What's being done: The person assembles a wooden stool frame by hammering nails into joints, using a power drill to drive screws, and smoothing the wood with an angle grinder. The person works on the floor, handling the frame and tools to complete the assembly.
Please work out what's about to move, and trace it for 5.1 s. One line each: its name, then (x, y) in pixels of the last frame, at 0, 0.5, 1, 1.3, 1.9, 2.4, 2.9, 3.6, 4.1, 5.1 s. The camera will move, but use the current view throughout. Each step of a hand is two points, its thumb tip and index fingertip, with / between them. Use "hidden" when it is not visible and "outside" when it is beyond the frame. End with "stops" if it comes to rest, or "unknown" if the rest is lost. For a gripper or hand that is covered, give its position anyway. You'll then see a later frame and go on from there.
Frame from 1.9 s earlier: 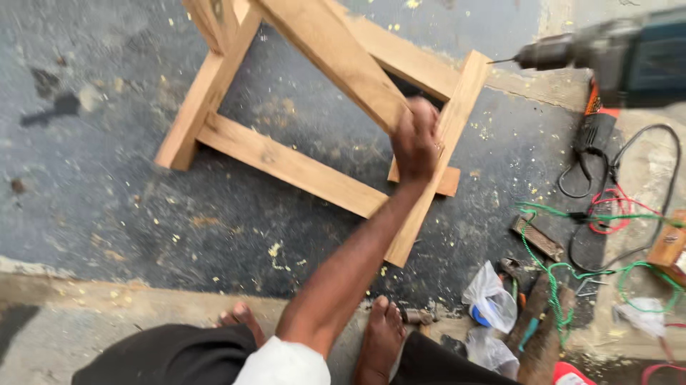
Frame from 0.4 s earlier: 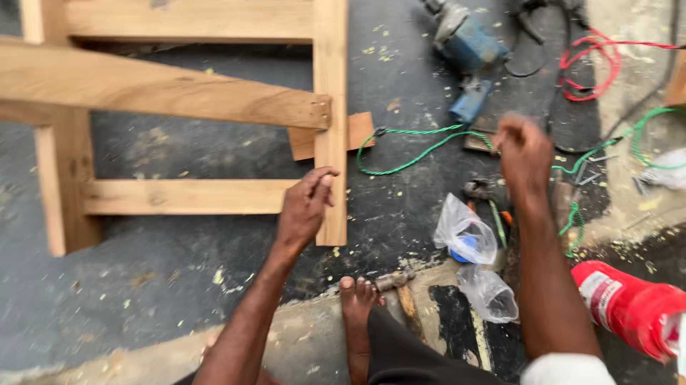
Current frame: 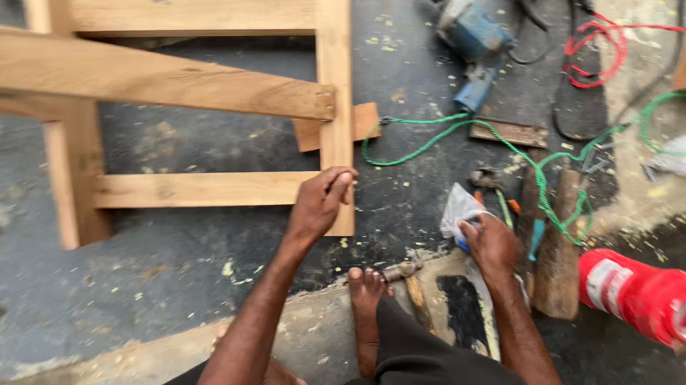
wooden-handled hammer: (414, 291) (414, 291) (414, 291) (414, 291) (414, 291) (414, 291) (331, 102) (315, 86) (316, 101) (345, 98)
thin dark metal nail punch: hidden hidden (309, 175) (292, 174) (289, 163) (267, 116) (249, 98) (243, 95) (244, 96) (247, 109)
clear plastic bag of nails: (463, 212) (458, 209) (422, 226) stops
left hand: (349, 175)/(356, 176) (329, 169)/(333, 177) (306, 149)/(316, 153) (284, 149)/(297, 154) (285, 143)/(297, 155) (270, 115)/(276, 113) (248, 67)/(263, 82) (246, 61)/(258, 78) (243, 63)/(258, 82) (253, 82)/(266, 101)
right hand: (461, 226)/(471, 222) (478, 211)/(482, 205) (392, 113)/(393, 115) (326, 85)/(327, 81) (318, 85)/(318, 81) (433, 273)/(441, 263) (383, 141)/(380, 105) (378, 119)/(363, 81) (377, 127)/(362, 92) (382, 136)/(380, 99)

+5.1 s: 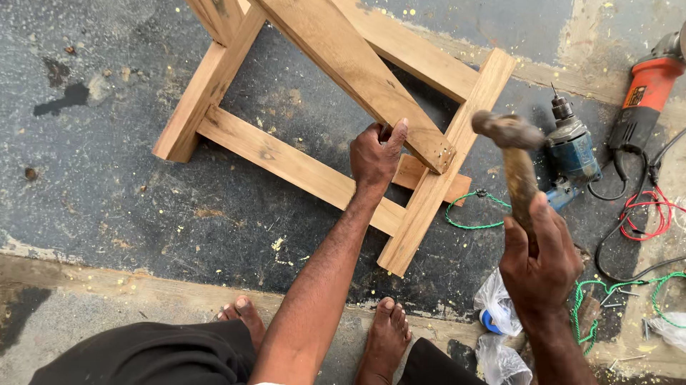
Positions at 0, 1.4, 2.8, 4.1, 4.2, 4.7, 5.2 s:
wooden-handled hammer: (519, 176) (525, 203) (569, 145) (572, 145) (628, 162) (566, 148) (681, 167)
thin dark metal nail punch: (384, 133) (445, 146) (453, 152) (464, 154) (460, 154) (465, 157) (472, 155)
left hand: (410, 117)/(398, 134) (453, 126)/(452, 122) (461, 138)/(456, 137) (466, 136)/(463, 135) (464, 135)/(461, 134) (467, 133)/(462, 132) (475, 132)/(468, 131)
right hand: (503, 213)/(524, 187) (518, 249)/(542, 215) (534, 186)/(551, 146) (547, 199)/(574, 154) (548, 196)/(573, 164) (526, 193)/(532, 155) (580, 203)/(631, 159)

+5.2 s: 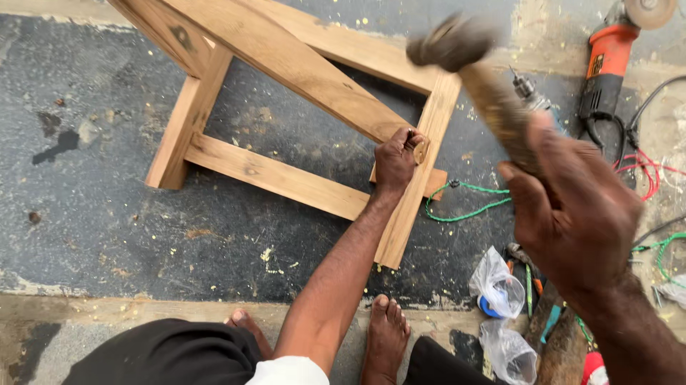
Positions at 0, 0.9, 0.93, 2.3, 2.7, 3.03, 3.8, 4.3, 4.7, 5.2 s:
wooden stool frame: (309, 94) (309, 94) (309, 94) (309, 94) (309, 94) (330, 96) (329, 96) (328, 100) (342, 104) (376, 76)
blue power drill: (536, 105) (536, 105) (536, 105) (536, 105) (536, 105) (536, 105) (536, 105) (550, 143) (562, 145) (562, 145)
wooden-handled hammer: (493, 102) (476, 142) (476, 136) (510, 230) (444, 317) (470, 312) stops
thin dark metal nail punch: (411, 137) (417, 137) (416, 137) hidden (408, 284) stops
green twisted power cord: (472, 214) (472, 214) (472, 214) (472, 214) (472, 214) (472, 214) (472, 214) (581, 263) (581, 257) (581, 257)
left hand: (430, 118)/(424, 119) (430, 116)/(426, 115) (429, 116)/(426, 116) (458, 189)/(452, 185) (427, 249)/(432, 248) (388, 104)/(373, 113) (387, 108)/(358, 126) (387, 111)/(359, 128) (343, 83)/(295, 92) outside/(185, 57)
right hand: (503, 163)/(527, 113) (485, 179)/(479, 135) (487, 179)/(483, 135) (496, 265)/(516, 232) (437, 324)/(448, 313) (412, 184)/(421, 160) (457, 189)/(468, 163) (581, 277)/(564, 244) (389, 220)/(383, 216) (455, 224)/(456, 181)

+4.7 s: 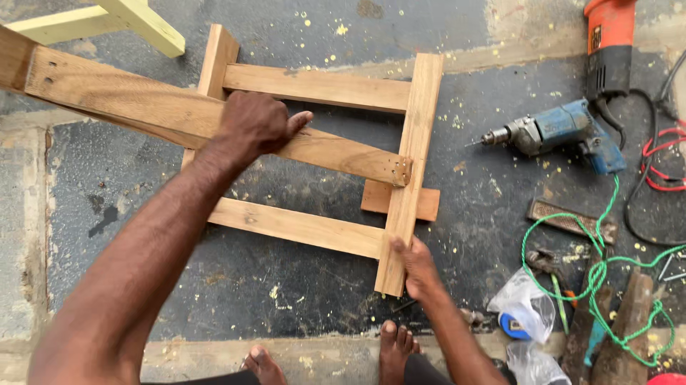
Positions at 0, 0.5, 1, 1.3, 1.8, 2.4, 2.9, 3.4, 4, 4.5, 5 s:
wooden stool frame: (305, 144) (247, 151) (289, 181) (289, 152) (298, 87) (286, 91) (282, 107) (281, 99) (313, 116) (264, 47) (272, 29)
blue power drill: (557, 128) (557, 128) (557, 128) (557, 128) (557, 128) (557, 128) (557, 128) (557, 128) outside hidden hidden
orange and black angle grinder: (610, 32) (610, 32) (610, 32) (610, 32) (610, 32) (610, 32) (610, 32) (610, 32) (610, 32) (610, 32) (605, 69)
left hand: (311, 121)/(268, 140) (127, 112)/(126, 156) (166, 71)/(191, 106) (225, 56)/(250, 90) outside outside outside (416, 179)/(418, 149) (443, 317)/(440, 311) (361, 137)/(360, 122) (109, 200)/(101, 188)
right hand: (389, 241)/(388, 235) (424, 249)/(425, 202) (401, 379)/(475, 233) (263, 365)/(345, 149) (196, 132)/outside (412, 312)/(424, 274) outside/(530, 379) (582, 175)/(634, 129) (629, 321)/(651, 338) outside unknown

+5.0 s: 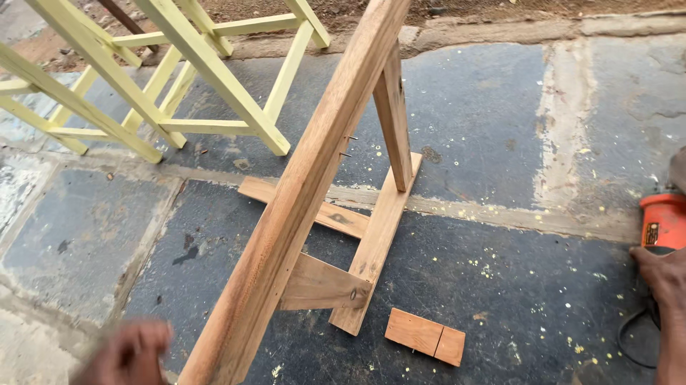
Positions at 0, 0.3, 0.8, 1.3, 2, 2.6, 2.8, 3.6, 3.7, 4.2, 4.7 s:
wooden stool frame: (327, 198) (327, 198) (327, 198) (327, 198) (327, 198) (327, 198) (327, 198) (323, 188) (323, 185) (317, 186) (313, 182)
orange and black angle grinder: (654, 292) (625, 328) (524, 383) (472, 308) (395, 295) (393, 272) (402, 274) (392, 288) (392, 287) (400, 292) (392, 284)
left hand: (186, 281)/(186, 269) outside/(428, 358) outside/(459, 351) (444, 360)/(438, 350) (424, 362)/(365, 263) (409, 336)/(364, 254) (415, 339)/(372, 257) (273, 274)/(263, 246) (267, 281)/(261, 251) (252, 287)/(251, 255) (245, 288)/(245, 255)

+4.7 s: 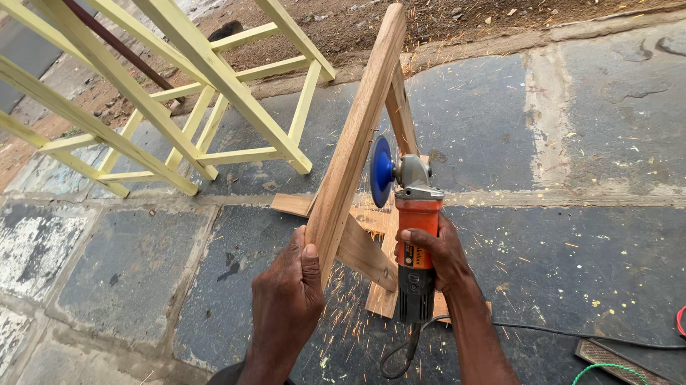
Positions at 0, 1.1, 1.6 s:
right hand: (407, 234)/(410, 214) (417, 227)/(419, 209) (396, 225)/(403, 203)

